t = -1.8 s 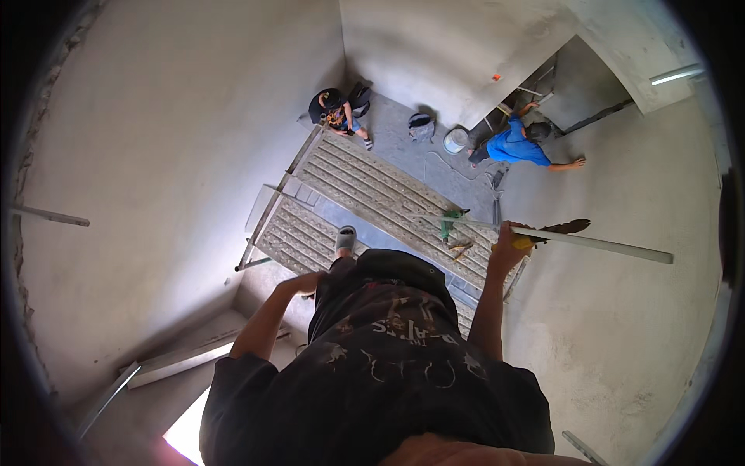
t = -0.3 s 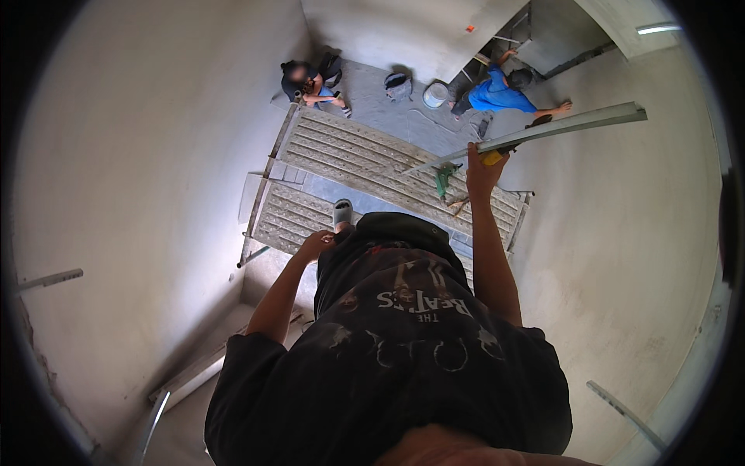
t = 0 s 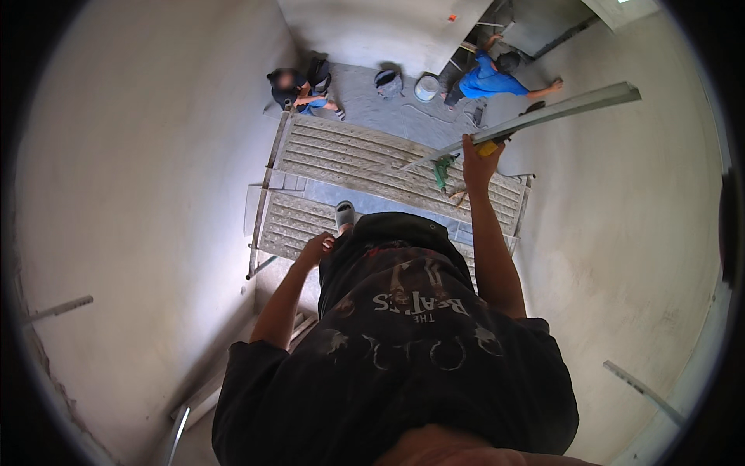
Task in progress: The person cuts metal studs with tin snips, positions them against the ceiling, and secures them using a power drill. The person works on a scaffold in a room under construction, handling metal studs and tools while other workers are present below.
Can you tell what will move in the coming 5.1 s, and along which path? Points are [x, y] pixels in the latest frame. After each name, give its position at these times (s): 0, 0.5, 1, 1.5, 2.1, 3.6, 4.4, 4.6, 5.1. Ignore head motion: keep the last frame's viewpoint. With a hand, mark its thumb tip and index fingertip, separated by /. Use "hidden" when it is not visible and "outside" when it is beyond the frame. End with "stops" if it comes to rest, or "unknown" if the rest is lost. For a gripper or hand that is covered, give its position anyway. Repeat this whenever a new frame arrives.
yellow-handled tin snips: [495, 142] [489, 143] [493, 137] [584, 164] [637, 120] [565, 143] [509, 164] [496, 176] [477, 185]
long metal stud: [506, 128] [507, 105] [505, 116] [579, 98] [610, 68] [510, 106] [453, 136] [440, 149] [426, 164]
left hand: [333, 250]/[334, 242] [374, 225]/[373, 212] [559, 112]/[553, 113] unknown
right hand: [467, 136]/[486, 136] [464, 142]/[490, 136] [468, 153]/[492, 145] [576, 195]/[590, 187] [641, 154]/[659, 141] [568, 173]/[579, 164] [516, 193]/[527, 183] [505, 200]/[517, 191] [487, 208]/[499, 197]

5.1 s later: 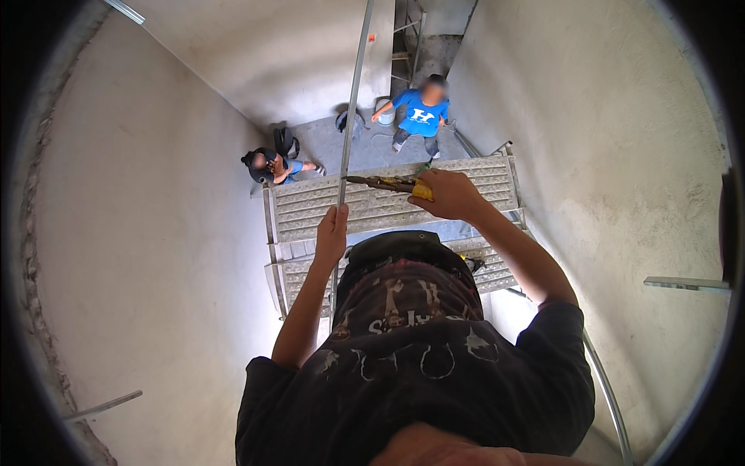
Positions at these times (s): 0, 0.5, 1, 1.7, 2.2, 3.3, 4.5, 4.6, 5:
yellow-handled tin snips: [396, 184] [383, 182] [395, 181] [399, 185] [414, 182] [399, 193] [380, 76] [388, 83] [384, 120]
long metal stud: [342, 189] [332, 191] [342, 186] [347, 189] [348, 176] [341, 183] [402, 213] [403, 217] [339, 176]
left hand: [344, 206]/[343, 225] [332, 206]/[333, 223] [342, 193]/[343, 214] [347, 195]/[350, 216] [347, 182]/[359, 187] [339, 190]/[354, 200] [404, 221]/[401, 238] [405, 231]/[402, 244] [363, 191]/[344, 187]
right hand: [414, 200]/[426, 184] [401, 198]/[413, 181] [413, 197]/[422, 182] [416, 200]/[434, 193] [434, 202]/[438, 179] [419, 209]/[433, 194] [426, 82]/[438, 43] [415, 107]/[425, 74] [394, 155]/[404, 146]

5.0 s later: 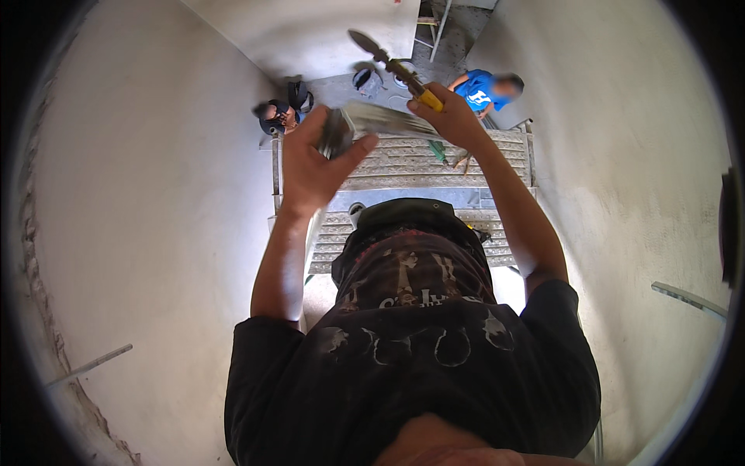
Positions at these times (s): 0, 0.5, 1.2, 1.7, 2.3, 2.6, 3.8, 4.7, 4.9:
yellow-handled tin snips: [402, 73] [382, 55] [396, 47] [488, 85] [362, 119] [272, 146] [341, 218] [451, 194] [450, 194]
long metal stud: [346, 121] [312, 21] [382, 69] [280, 102] [261, 132] [296, 131] [394, 150] [388, 165] [390, 167]
left hand: [371, 140]/[351, 134] [314, 15]/outside outside/[385, 13] [142, 137]/[211, 62] [111, 173]/[148, 128] [110, 169]/[141, 133] [339, 153]/[349, 173] [388, 182]/[376, 185] [388, 186]/[375, 193]
right hand: [409, 109]/[420, 103] [354, 140]/[381, 80] [351, 127]/[385, 71] [450, 131]/[469, 100] [357, 159]/[377, 106] [321, 155]/[320, 122] [364, 186]/[358, 177] [465, 221]/[474, 209] [466, 221]/[475, 208]

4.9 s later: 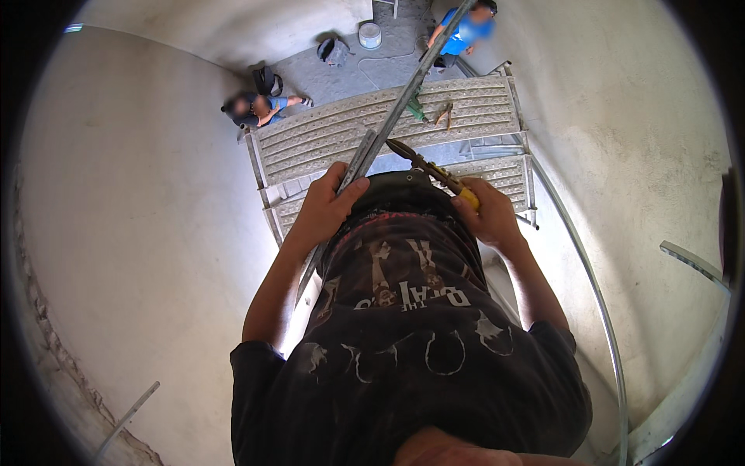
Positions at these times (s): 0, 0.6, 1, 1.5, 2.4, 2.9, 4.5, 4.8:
yellow-handled tin snips: [435, 172] [438, 170] [437, 172] [433, 173] [436, 177] [435, 175] [484, 209] [483, 208]
long metal stud: [363, 158] [361, 160] [360, 160] [363, 165] [362, 172] [351, 173] [430, 191] [430, 188]
left hand: [365, 181]/[354, 188] [363, 183]/[353, 183] [363, 183]/[352, 184] [367, 186]/[357, 182] [361, 194]/[360, 193] [350, 199]/[343, 192] [386, 249]/[359, 211] [385, 246]/[360, 209]
right hand: [457, 200]/[464, 183] [458, 199]/[468, 185] [456, 201]/[466, 186] [449, 202]/[461, 181] [449, 202]/[461, 177] [452, 202]/[463, 174] stops

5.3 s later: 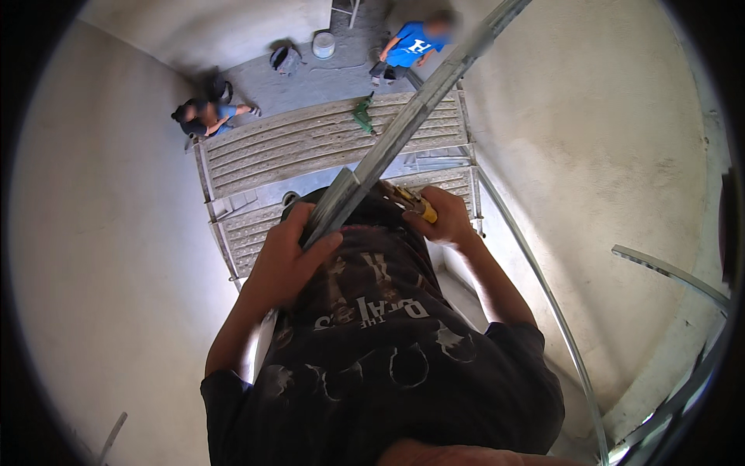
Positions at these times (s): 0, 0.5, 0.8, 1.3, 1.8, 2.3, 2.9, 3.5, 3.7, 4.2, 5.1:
yellow-handled tin snips: [410, 202] [469, 94] [464, 88] [465, 96] [471, 116] [430, 130] [398, 199] [385, 217] [391, 228] [380, 234] [384, 244]
long metal stud: [355, 189] [332, 183] [344, 192] [363, 183] [352, 181] [365, 202] [314, 172] [324, 186] [326, 203] [324, 204] [332, 229]
left hand: [336, 237]/[321, 219] [322, 200]/[322, 217] [342, 211]/[327, 219] [280, 180]/[284, 195] [340, 207]/[329, 197] [358, 212]/[344, 216] [306, 187]/[304, 202] [312, 204]/[313, 215] [313, 217]/[312, 226] [313, 223]/[316, 228] [314, 185]/[348, 220]
right hand: [408, 218]/[421, 201] [428, 102]/[419, 104] [433, 74]/[425, 75] [433, 90]/[426, 88] [433, 106]/[431, 108] [399, 119]/[396, 125] [421, 226]/[422, 200] [410, 237]/[412, 208] [416, 243]/[414, 219] [409, 250]/[409, 230] [410, 264]/[414, 248]

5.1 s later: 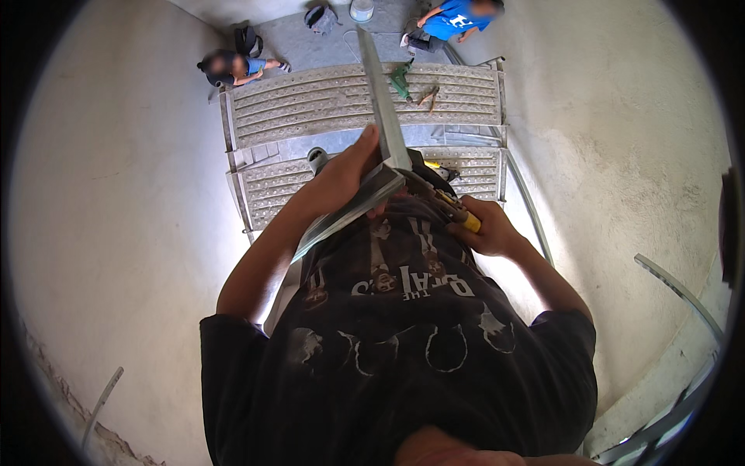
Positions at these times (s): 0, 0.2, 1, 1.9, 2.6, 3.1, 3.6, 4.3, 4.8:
yellow-handled tin snips: [445, 203] [446, 208] [439, 207] [418, 208] [478, 102] stops
long metal stud: [382, 181] [392, 185] [386, 180] [371, 175] [448, 156] [487, 160] [475, 129] [463, 18] [462, 29]
short metal stud piece: hidden hidden hidden hidden hidden hidden hidden [560, 119] [489, 204]
left hand: [369, 130]/[399, 173] [392, 138]/[410, 175] [387, 130]/[414, 175] [370, 149]/[373, 182] [448, 133]/[449, 161] [495, 136]/[485, 163] [489, 113]/[469, 110] [498, 52]/[470, 46] [492, 83]/[474, 70]
right hand: [452, 231]/[457, 215] [451, 232]/[453, 205] [443, 226]/[450, 215] [419, 207]/[415, 215] [456, 131]/[462, 135] [496, 96]/[469, 99] [507, 99]/[497, 102] [572, 117]/[568, 119] [498, 198]/[489, 198]

